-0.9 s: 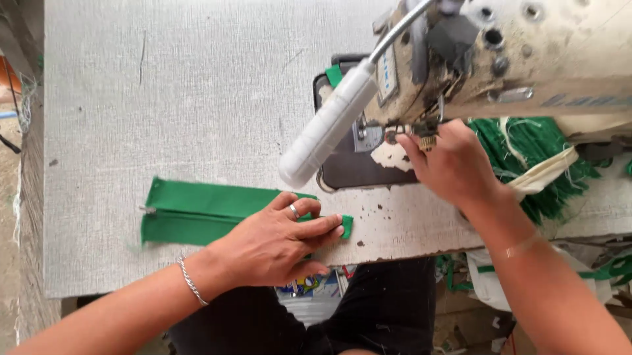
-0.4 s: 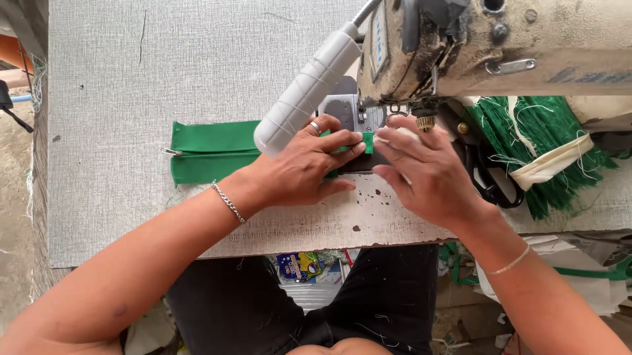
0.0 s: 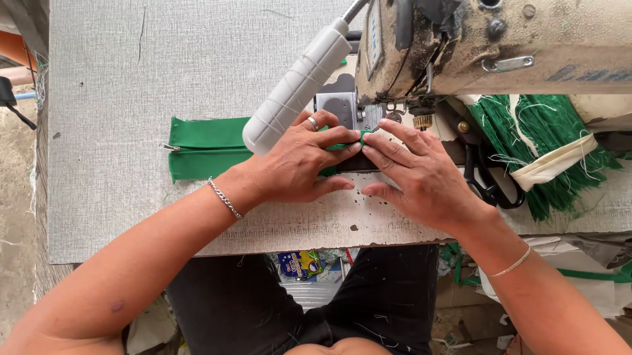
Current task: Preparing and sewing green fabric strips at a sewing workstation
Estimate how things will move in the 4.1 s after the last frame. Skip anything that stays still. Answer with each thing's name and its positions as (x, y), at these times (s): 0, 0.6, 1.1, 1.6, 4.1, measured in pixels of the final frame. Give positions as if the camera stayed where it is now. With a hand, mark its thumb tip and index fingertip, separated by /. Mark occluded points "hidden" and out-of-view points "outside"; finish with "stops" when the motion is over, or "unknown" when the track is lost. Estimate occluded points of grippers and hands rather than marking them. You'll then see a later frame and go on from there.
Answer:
green fabric zipper panel with end tab: (269, 147) (268, 138) (266, 134) (266, 130) (262, 123)
left hand: (356, 190)/(359, 152) (358, 182)/(360, 139) (354, 184)/(362, 138) (353, 177)/(358, 132) (349, 163)/(357, 129)
right hand: (362, 187)/(364, 147) (362, 177)/(360, 135) (365, 170)/(362, 138) (364, 172)/(363, 131) (593, 205)/(589, 184)

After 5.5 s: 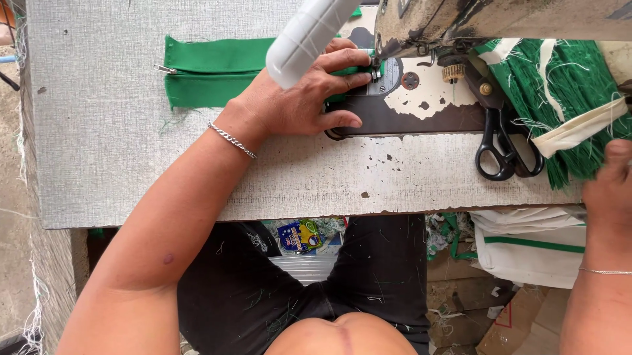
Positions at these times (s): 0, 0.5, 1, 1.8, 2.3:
green fabric zipper panel with end tab: (271, 72) (270, 84) (234, 153) (248, 164) (256, 176)
left hand: (363, 123)/(368, 79) (357, 142)/(362, 92) (320, 219)/(327, 186) (331, 121)/(341, 138) (338, 100)/(320, 122)
right hand: (610, 152)/(613, 151) (623, 144)/(628, 132) unknown

